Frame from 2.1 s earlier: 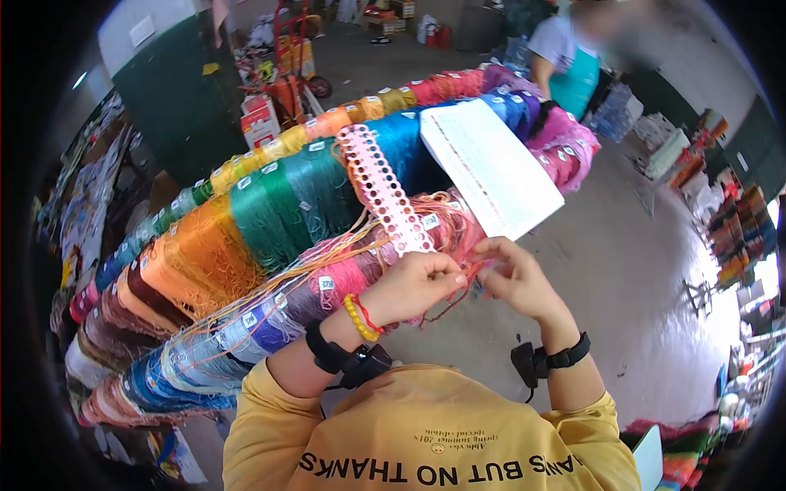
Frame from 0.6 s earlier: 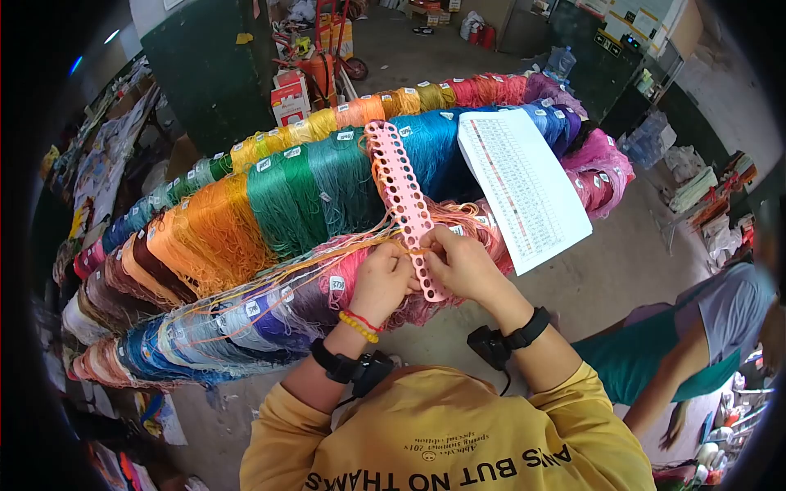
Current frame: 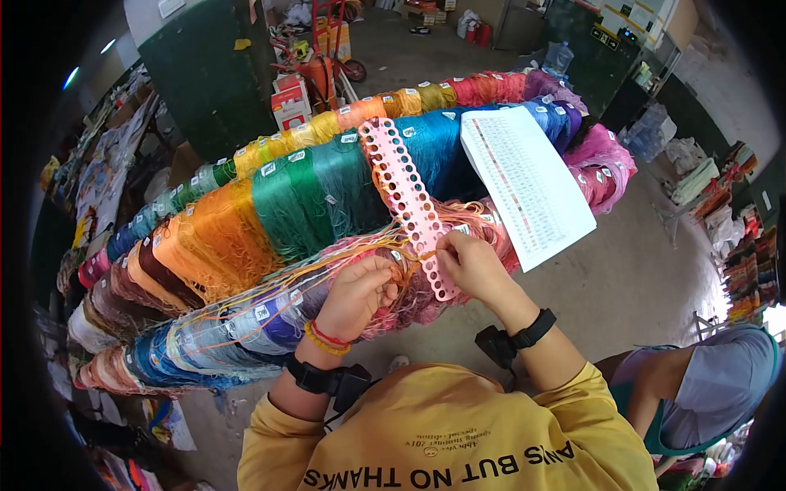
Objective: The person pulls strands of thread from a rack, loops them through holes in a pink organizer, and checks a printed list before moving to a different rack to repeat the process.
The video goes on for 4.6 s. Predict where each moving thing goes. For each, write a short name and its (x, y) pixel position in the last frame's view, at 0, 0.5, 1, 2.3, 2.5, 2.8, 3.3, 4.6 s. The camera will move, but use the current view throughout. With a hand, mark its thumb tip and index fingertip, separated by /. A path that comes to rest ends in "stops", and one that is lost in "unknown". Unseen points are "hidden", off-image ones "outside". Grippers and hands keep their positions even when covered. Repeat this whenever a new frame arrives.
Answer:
pink perforated thread organizer: (409, 205) (421, 204) (423, 205) (394, 181) (408, 186) (403, 193) stops
orange thread strand: (411, 259) (405, 246) (432, 278) hidden hidden hidden hidden hidden
left hand: (384, 271)/(394, 269) (374, 269)/(389, 266) (411, 261)/(426, 264) (392, 270)/(396, 270) (402, 255)/(400, 265) (397, 260)/(395, 254) (180, 352)/(184, 350) (81, 316)/(83, 316)
right hand: (443, 254)/(446, 252) (445, 244)/(450, 245) (464, 259)/(466, 259) (424, 236)/(420, 244) (430, 237)/(424, 237) (459, 257)/(457, 257) (418, 309)/(416, 305) (155, 382)/(162, 378)

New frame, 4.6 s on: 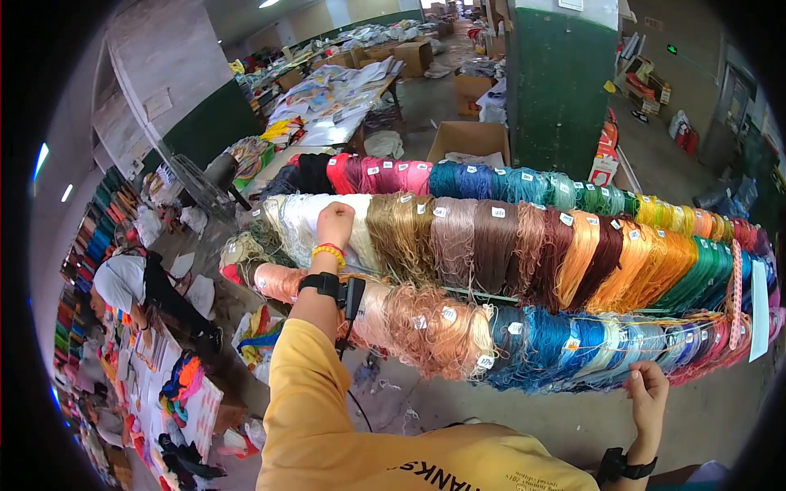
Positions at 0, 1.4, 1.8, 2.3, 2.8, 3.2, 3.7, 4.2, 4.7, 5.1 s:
white thread strand: hidden (702, 367) (734, 373) (755, 376) (748, 329) (738, 330) (740, 324) (744, 323) (735, 325) (744, 313)
left hand: (352, 210)/(350, 211) (717, 348)/(717, 344) (749, 399)/(748, 400) (757, 357)/(757, 357) (749, 324)/(748, 324) (735, 332)/(732, 333) (738, 327)/(737, 326) (749, 317)/(751, 317) (735, 323)/(731, 329) (741, 300)/(742, 304)
right hand: (634, 372)/(632, 369) (694, 389)/(688, 393) (727, 407)/(727, 396) unknown

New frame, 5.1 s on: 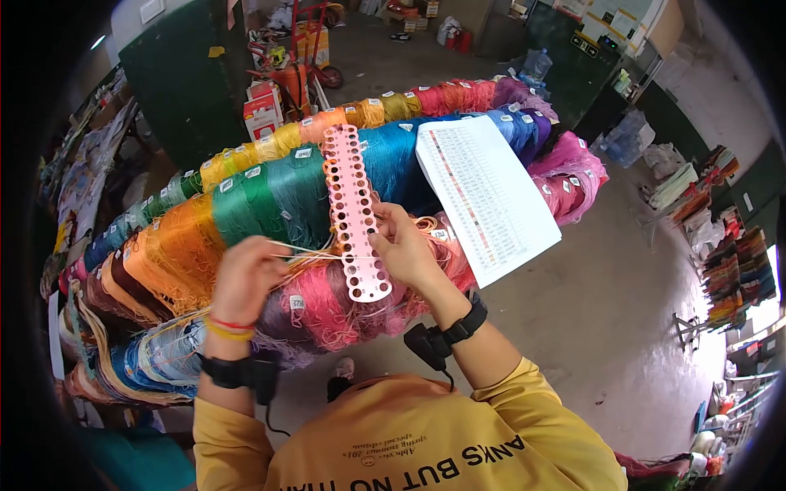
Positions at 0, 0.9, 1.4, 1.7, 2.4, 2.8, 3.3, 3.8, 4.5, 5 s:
left hand: (265, 242)/(277, 246) (342, 268)/(343, 275) (337, 264)/(335, 267) (403, 317)/(405, 317) outside outside outside outside outside (474, 467)/(482, 460)
right hand: (372, 240)/(376, 212) (369, 236)/(370, 211) (560, 371)/(561, 363) (579, 470)/(581, 462) unknown

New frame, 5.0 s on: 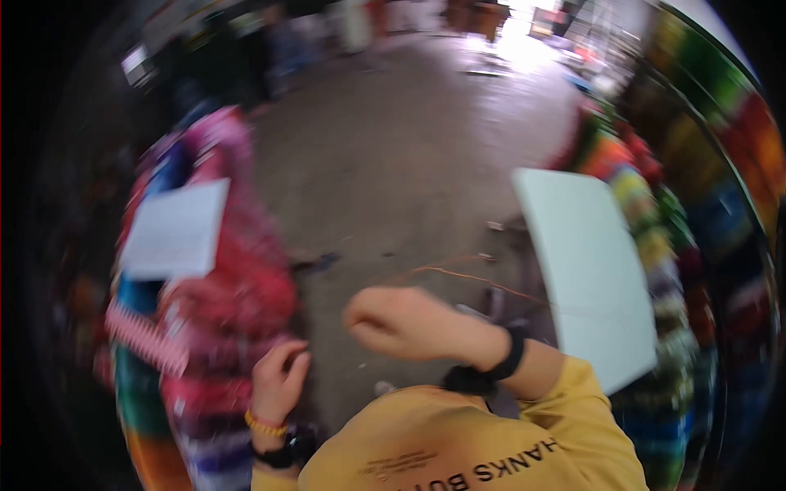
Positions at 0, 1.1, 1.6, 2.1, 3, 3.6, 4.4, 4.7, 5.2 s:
rust-brown thread strand: (448, 273) (154, 361) (155, 362) (154, 357) (166, 426) hidden hidden hidden hidden
left hand: (304, 356)/(301, 346) (159, 368)/(159, 363) (155, 371)/(157, 369) (159, 362)/(164, 358) (156, 481)/(160, 483) (157, 365)/(159, 366) (157, 341)/(157, 338) stops
right hand: (362, 326)/(360, 319) (153, 356)/(155, 352) (156, 355)/(156, 352) (151, 352)/(151, 350) (138, 334)/(143, 335) (133, 333)/(138, 337) (174, 263)/(163, 263) (179, 264)/(167, 265) (184, 249)/(171, 243)

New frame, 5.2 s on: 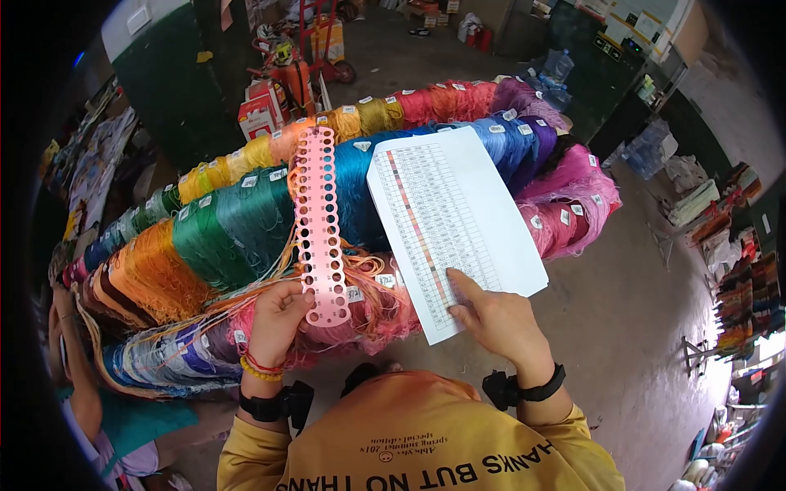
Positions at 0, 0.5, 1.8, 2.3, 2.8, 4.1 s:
pink perforated thread organizer: (319, 225) (320, 225) (332, 225) (347, 285) (331, 339) (305, 237)
left hand: (310, 296)/(312, 293) (309, 295)/(312, 290) (320, 305)/(320, 301) (291, 404)/(289, 386) outside (325, 310)/(327, 309)
right hand: (460, 310)/(459, 273) (468, 308)/(472, 270) (462, 346)/(476, 310) (458, 299)/(460, 268) (400, 385)/(334, 328) (545, 292)/(543, 282)

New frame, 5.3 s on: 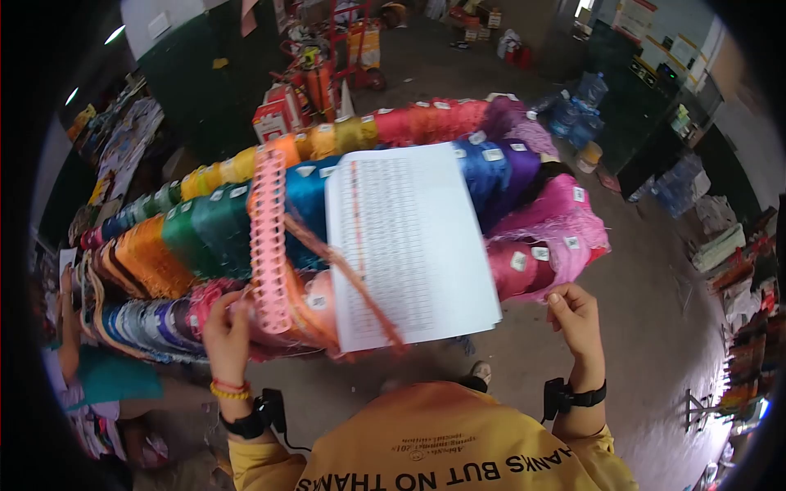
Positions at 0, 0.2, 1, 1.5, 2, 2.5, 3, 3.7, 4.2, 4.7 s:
dark olive thread strands: (544, 174) (544, 174) (544, 174) (551, 177) (558, 184) (552, 184) (558, 179) (555, 180) (557, 183) (553, 187)
left hand: (243, 303)/(240, 296) (307, 307)/(302, 291) (604, 226)/(601, 214) (606, 174)/(600, 162) (602, 180)/(588, 175) (581, 172)/(577, 173) (585, 170)/(583, 169) (582, 171)/(583, 171) (584, 180)/(582, 174) (581, 182)/(579, 183)
right hand: (552, 294)/(548, 298) (627, 243)/(621, 245) (580, 169)/(576, 168) (574, 157)/(572, 161) (577, 173)/(572, 177) (584, 176)/(580, 180) (588, 170)/(583, 171) (581, 168)/(579, 172) (584, 168)/(578, 171) (581, 178)/(579, 180)

